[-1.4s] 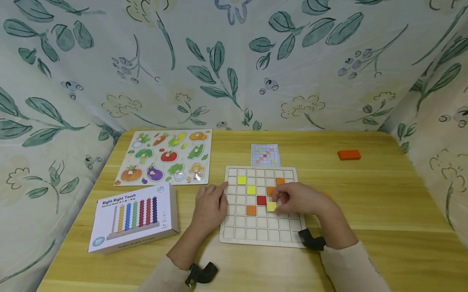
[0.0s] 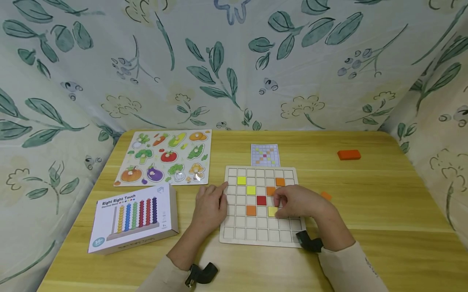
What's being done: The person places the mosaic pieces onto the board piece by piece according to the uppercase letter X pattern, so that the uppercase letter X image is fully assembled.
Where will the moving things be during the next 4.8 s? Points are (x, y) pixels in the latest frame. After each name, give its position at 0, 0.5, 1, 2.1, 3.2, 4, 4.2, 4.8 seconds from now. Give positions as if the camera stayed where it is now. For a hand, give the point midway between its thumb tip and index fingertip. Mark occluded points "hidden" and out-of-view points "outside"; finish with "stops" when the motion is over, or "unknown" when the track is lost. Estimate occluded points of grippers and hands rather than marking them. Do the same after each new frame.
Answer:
orange square mosaic tile: (326, 196) hidden hidden (321, 189) (281, 192) (248, 212) (241, 221) (240, 221)
right hand: (280, 214) (292, 202) (322, 192) (326, 191) (289, 195) (255, 217) (250, 224) (248, 223)

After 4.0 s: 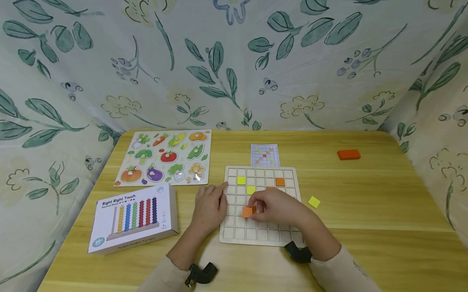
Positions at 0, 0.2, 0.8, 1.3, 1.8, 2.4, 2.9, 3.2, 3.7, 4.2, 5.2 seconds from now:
orange square mosaic tile: (248, 212) (241, 221) stops
yellow square mosaic tile: (314, 202) (314, 202) (314, 202) (314, 202) (314, 202) (314, 202) (313, 200) (314, 202) (310, 201) (288, 219) (285, 223)
right hand: (254, 217) (250, 223) (248, 223) (258, 210) (278, 193) (302, 183) (312, 200) (318, 206) (315, 206) (294, 222) (292, 226)

